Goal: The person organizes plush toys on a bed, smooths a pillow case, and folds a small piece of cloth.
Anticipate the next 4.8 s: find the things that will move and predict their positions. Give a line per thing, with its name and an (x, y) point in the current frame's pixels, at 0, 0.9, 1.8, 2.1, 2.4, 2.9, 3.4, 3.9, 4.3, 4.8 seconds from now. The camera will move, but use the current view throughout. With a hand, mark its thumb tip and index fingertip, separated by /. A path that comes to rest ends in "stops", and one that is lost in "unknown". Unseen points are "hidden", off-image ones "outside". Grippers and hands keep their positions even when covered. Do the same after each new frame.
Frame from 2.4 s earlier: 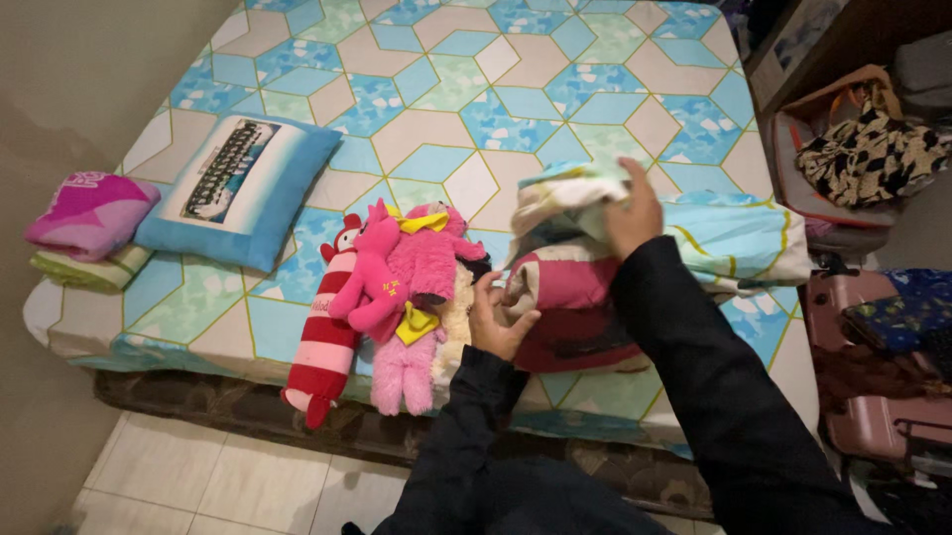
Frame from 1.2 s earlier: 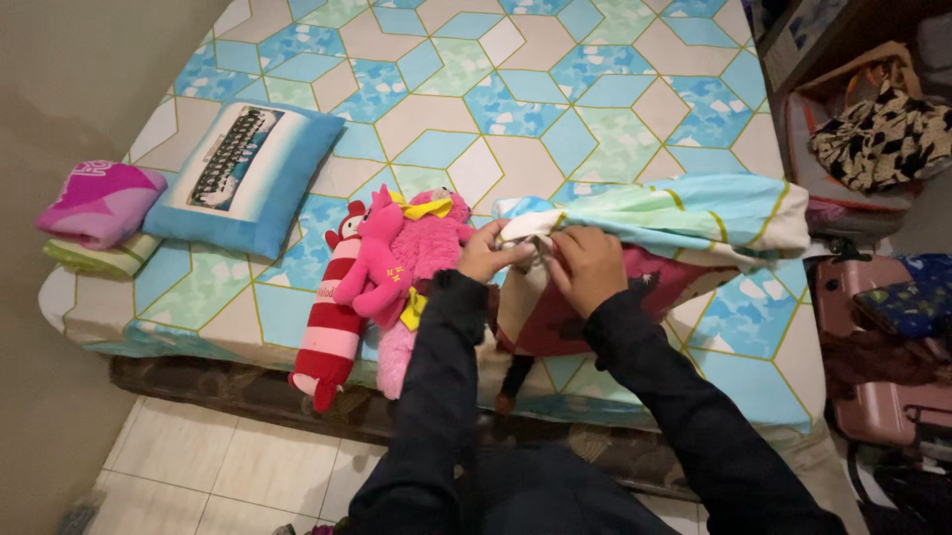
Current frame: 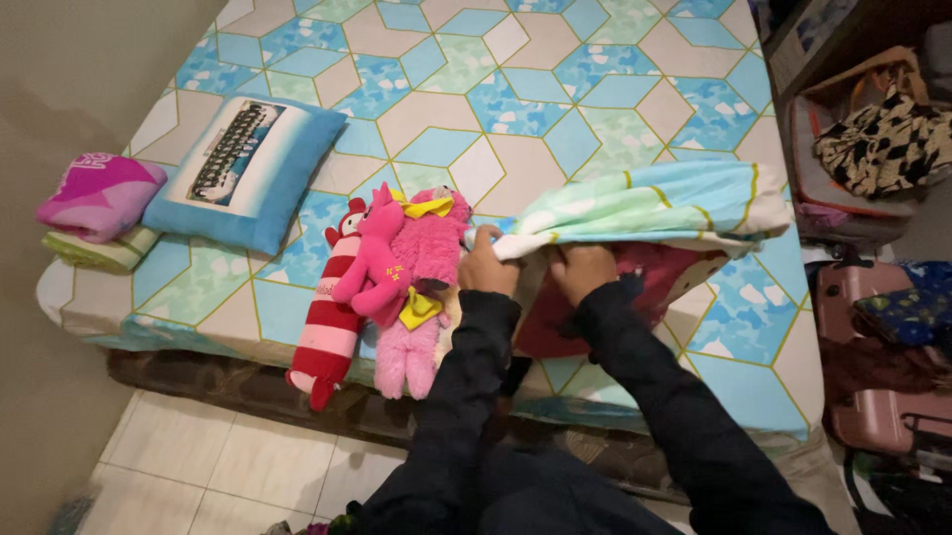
blue and green patterned pillowcase: (652, 210) (654, 203) (655, 198) (673, 205) (676, 208) (664, 212) (612, 212) (548, 200) (538, 209) (521, 201)
dark pink cartoon pillow: (613, 294) (615, 295) (602, 298) (596, 305) (596, 306) (603, 304) (595, 298) (604, 299) (583, 306) (567, 307)
left hand: (516, 247)/(502, 230) (519, 224)/(506, 203) (546, 233)/(538, 221) (540, 215)/(535, 188) (583, 272)/(556, 220) (541, 254)/(535, 239) (483, 255)/(467, 235) (611, 235)/(632, 202) (592, 270)/(601, 238) (563, 269)/(567, 226)
right hand: (549, 255)/(556, 237) (536, 272)/(548, 245) (584, 277)/(588, 250) (605, 279)/(614, 252) (610, 272)/(622, 250) (690, 238)/(696, 236) (732, 216)/(742, 201) (639, 267)/(647, 226) (608, 248)/(655, 203) (596, 235)/(607, 201)

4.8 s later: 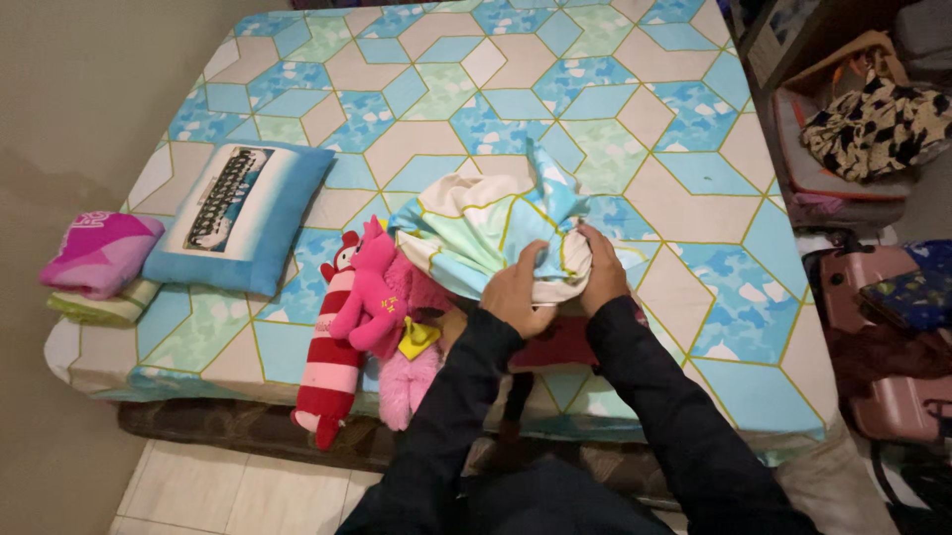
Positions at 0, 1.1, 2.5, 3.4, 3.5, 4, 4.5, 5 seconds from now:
blue and green patterned pillowcase: (497, 230) (476, 239) (461, 262) (478, 266) (476, 268) (473, 264) (482, 272) (488, 262)
dark pink cartoon pillow: (553, 331) (534, 341) (524, 358) (520, 359) (520, 360) (518, 362) (536, 354) (518, 370)
left hand: (544, 294)/(543, 252) (495, 281)/(497, 258) (513, 330)/(510, 323) (453, 255)/(451, 252) (428, 248)/(426, 243) (468, 295)/(480, 272) (438, 272)/(442, 249) (474, 280)/(461, 226)
right hand: (576, 256)/(582, 222) (528, 315)/(536, 245) (514, 271)/(496, 269) (504, 309)/(503, 294) (507, 311)/(504, 293) (497, 317)/(498, 305) (566, 307)/(558, 281) (531, 286)/(517, 267)

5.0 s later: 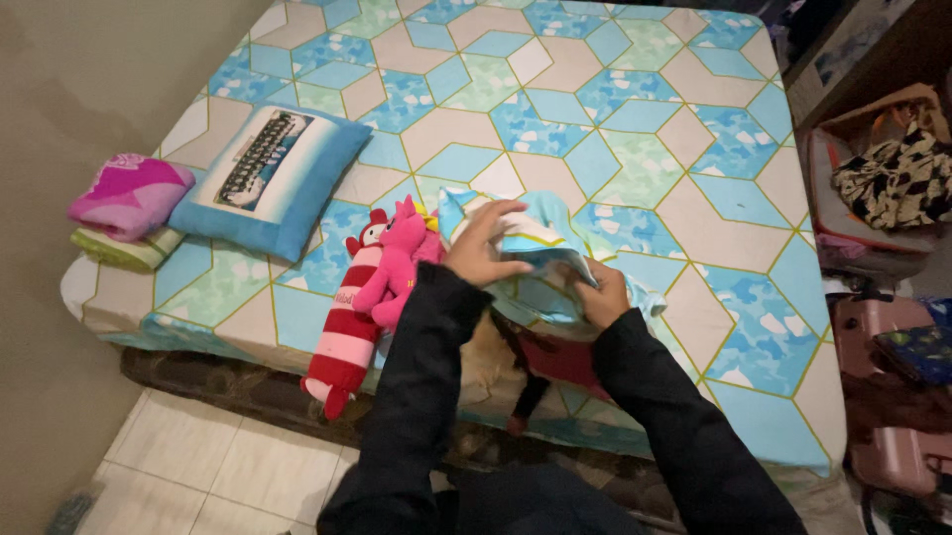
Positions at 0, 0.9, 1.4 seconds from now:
left hand: (529, 266)/(525, 211) (536, 263)/(534, 242) (563, 262)/(552, 249)
right hand: (573, 282)/(561, 262) (567, 290)/(560, 263) (574, 283)/(586, 253)

